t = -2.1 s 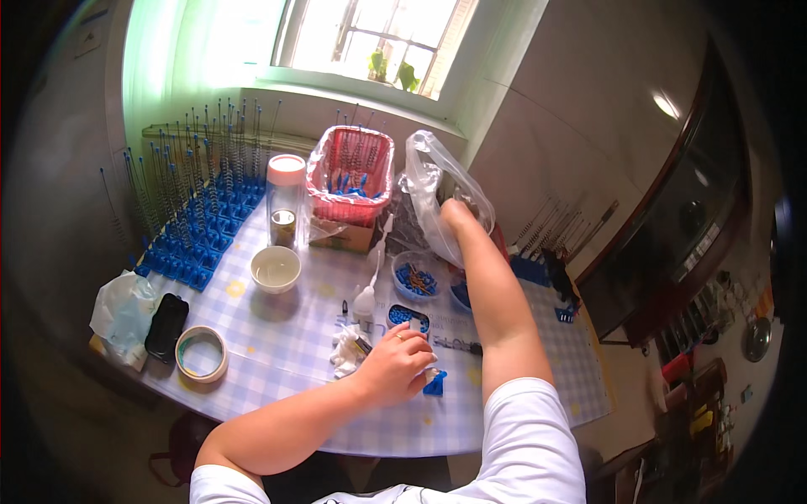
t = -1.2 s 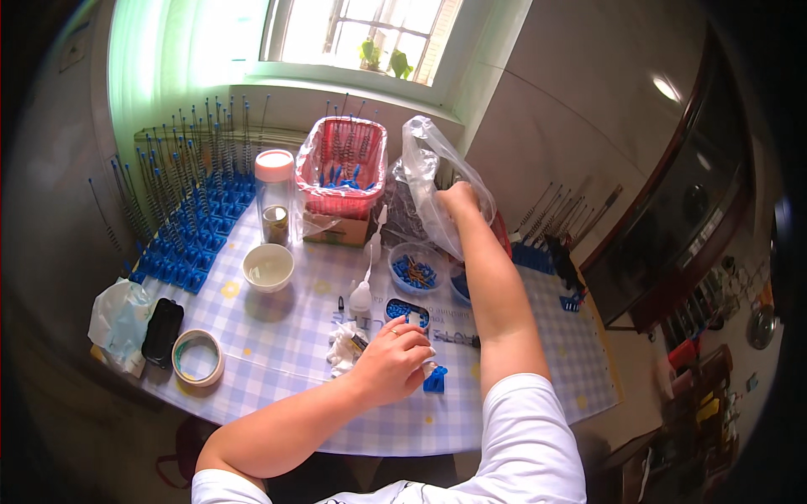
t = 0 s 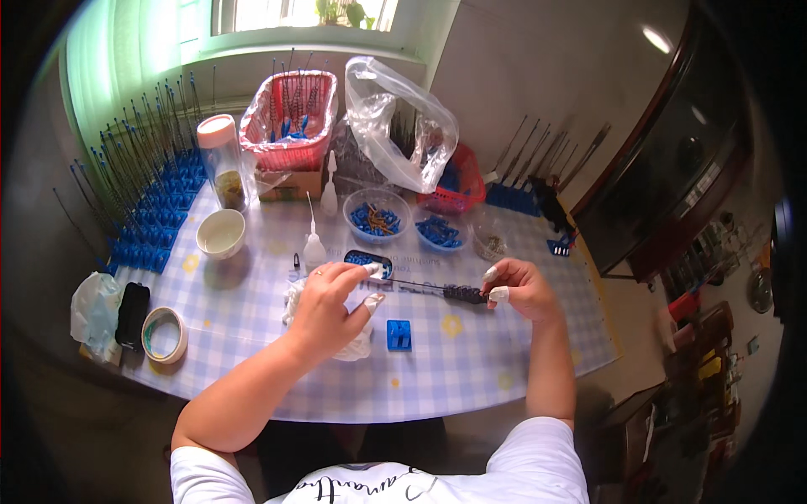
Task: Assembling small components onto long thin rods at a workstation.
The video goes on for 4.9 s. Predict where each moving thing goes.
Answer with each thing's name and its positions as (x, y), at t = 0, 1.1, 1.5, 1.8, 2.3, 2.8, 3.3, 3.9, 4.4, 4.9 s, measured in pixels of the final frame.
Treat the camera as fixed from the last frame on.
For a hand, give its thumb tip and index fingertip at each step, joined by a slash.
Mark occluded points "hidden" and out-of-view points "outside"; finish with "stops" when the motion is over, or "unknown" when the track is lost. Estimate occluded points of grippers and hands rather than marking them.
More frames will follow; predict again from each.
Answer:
thin black rod with coil spring: (464, 292) (476, 314) (480, 319) (469, 329) (462, 334) (462, 337) (459, 338) (457, 340) (446, 350) (446, 350)
left hand: (373, 299)/(366, 276) (379, 326)/(396, 309) (378, 318)/(385, 292) (377, 322)/(384, 300) (374, 315)/(380, 308) (368, 312)/(374, 302) (336, 318)/(346, 307) (341, 337)/(351, 328) (350, 332)/(359, 321) (353, 322)/(360, 312)
right hand: (494, 292)/(491, 276) (445, 325)/(440, 315) (474, 328)/(466, 323) (466, 335)/(460, 330) (460, 335)/(453, 332) (463, 337)/(455, 335) (462, 336)/(454, 336) (467, 332)/(457, 326) (413, 272)/(403, 266) (383, 265)/(376, 258)

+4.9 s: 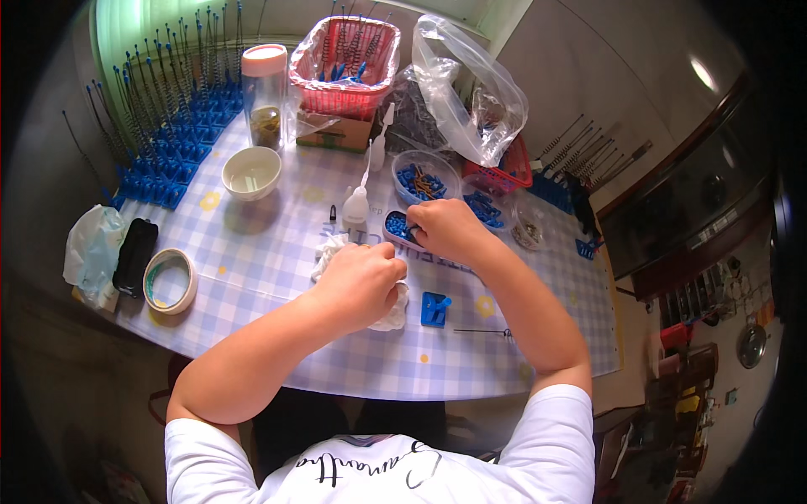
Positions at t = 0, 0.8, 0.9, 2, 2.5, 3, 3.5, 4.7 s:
tiny blue plastic tip cap: hidden (424, 254) (423, 252) hidden hidden hidden hidden (332, 194)
left hand: (386, 288)/(394, 278) (401, 262)/(416, 241) (402, 261)/(418, 242) (402, 257)/(414, 242) (409, 262)/(418, 252) (412, 266)/(417, 251) (411, 266)/(418, 251) (337, 207)/(339, 202)
right hand: (422, 232)/(415, 224) (435, 255)/(430, 248) (436, 257)/(430, 249) (438, 251)/(423, 243) (438, 250)/(423, 243) (440, 251)/(423, 245) (437, 257)/(423, 250) (395, 259)/(386, 249)

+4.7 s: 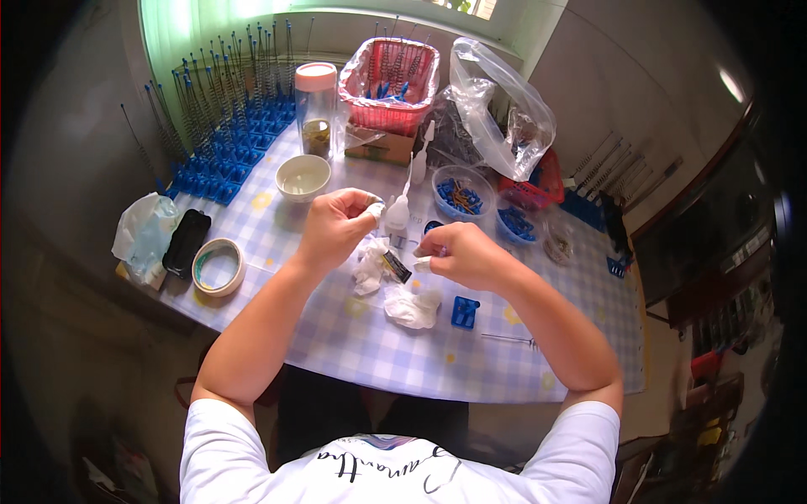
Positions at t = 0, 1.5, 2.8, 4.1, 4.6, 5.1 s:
black and yellow glue tube: (395, 265) (449, 222) (442, 215) stops
tiny blue plastic tip cap: (376, 200) (407, 221) stops
left hand: (380, 213)/(381, 209) (400, 233)/(404, 228) stops
right hand: (431, 264)/(423, 255) (467, 230)/(461, 223) (464, 225)/(458, 215) (460, 219)/(461, 216) stops

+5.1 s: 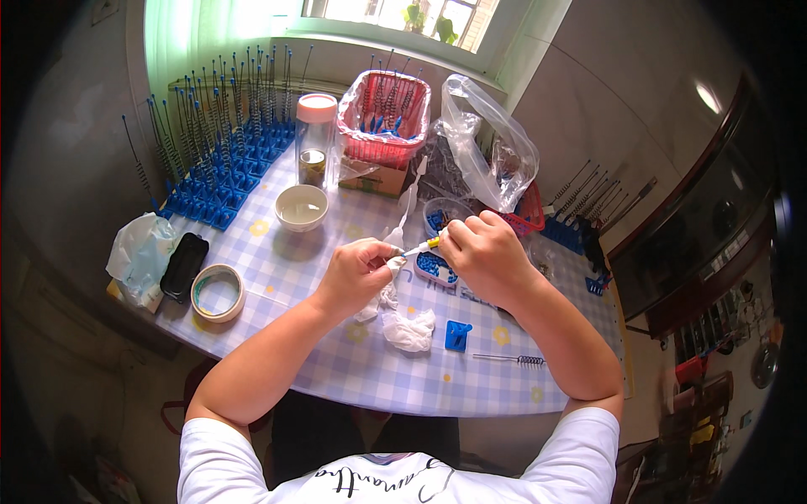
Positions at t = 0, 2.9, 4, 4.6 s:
black and yellow glue tube: (435, 242) (435, 242) (414, 281) (402, 297)
tiny blue plastic tip cap: (401, 253) hidden (384, 230) (385, 245)
right hand: (454, 250)/(455, 248) (449, 249)/(454, 251) (430, 287)/(417, 284) (488, 321)/(481, 312)

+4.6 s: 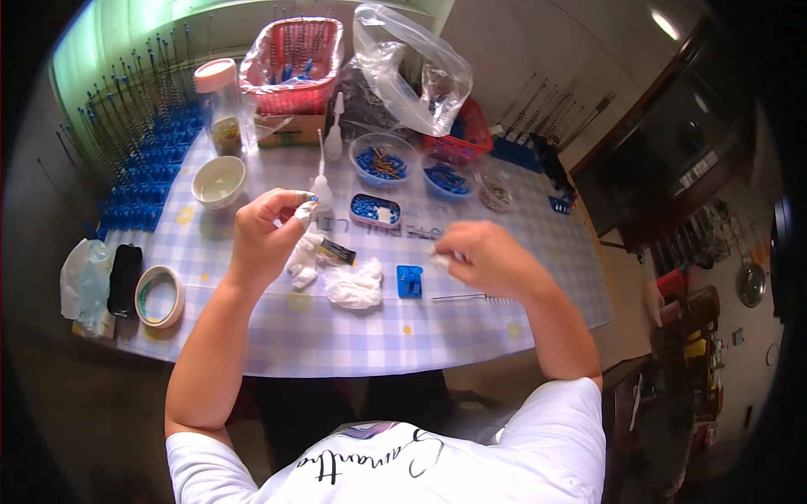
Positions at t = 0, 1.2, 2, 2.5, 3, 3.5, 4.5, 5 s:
thin black rod with coil spring: (497, 299) (495, 189) (422, 118) (412, 114) (407, 121) (408, 113) (408, 116) (400, 122)
tiny blue plastic tip cap: (314, 199) (331, 206) (334, 208) stops
left hand: (310, 211)/(311, 205) (326, 223)/(328, 213) (330, 223)/(331, 213) stops
right hand: (447, 261)/(437, 253) (470, 208)/(479, 176) (377, 173)/(371, 169) (360, 178)/(353, 177) (356, 182)/(348, 180) (353, 190)/(347, 185) (360, 194)/(353, 183) (358, 198)/(349, 186)

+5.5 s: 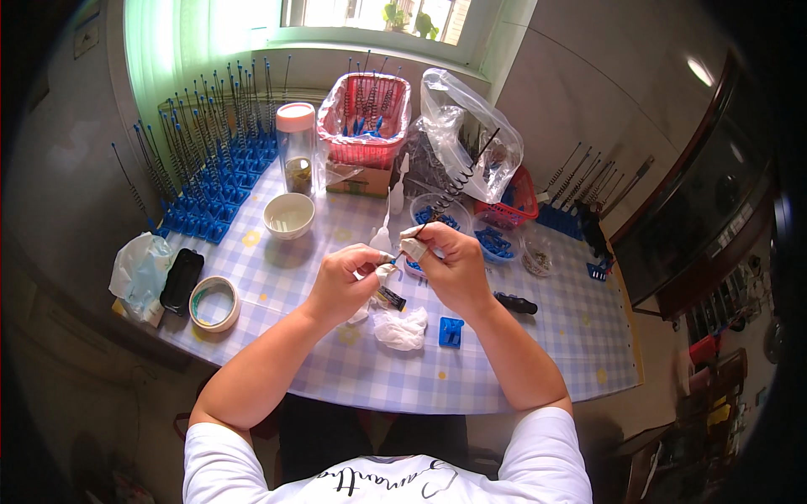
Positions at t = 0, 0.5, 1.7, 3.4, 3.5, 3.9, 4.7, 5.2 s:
thin black rod with coil spring: (456, 185) (457, 185) (451, 185) (460, 185) (458, 187) (443, 192) (441, 193) (436, 192)

